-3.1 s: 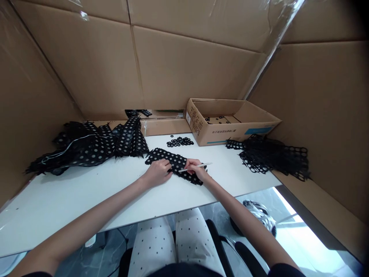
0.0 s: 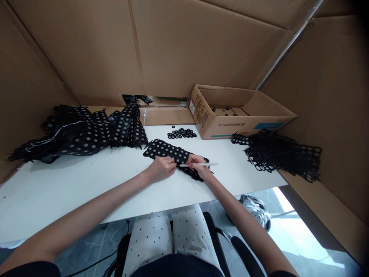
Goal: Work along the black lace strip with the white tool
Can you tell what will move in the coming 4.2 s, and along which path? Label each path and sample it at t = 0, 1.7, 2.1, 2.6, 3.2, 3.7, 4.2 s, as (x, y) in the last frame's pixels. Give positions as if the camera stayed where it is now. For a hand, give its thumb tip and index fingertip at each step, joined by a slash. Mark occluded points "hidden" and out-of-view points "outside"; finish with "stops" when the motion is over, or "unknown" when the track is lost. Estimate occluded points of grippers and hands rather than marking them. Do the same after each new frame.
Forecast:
thin white tool: (199, 165) (204, 164) (201, 167) (210, 166) (209, 170) (207, 172) (216, 171)
left hand: (175, 166)/(175, 168) (180, 168)/(181, 170) (181, 168)/(181, 170) (182, 168)/(181, 169) (185, 169)/(183, 172) stops
right hand: (190, 164)/(189, 166) (196, 164)/(195, 166) (192, 166)/(192, 169) (202, 167)/(200, 169) (201, 169)/(200, 171) (198, 170)/(197, 173) (207, 171)/(205, 172)

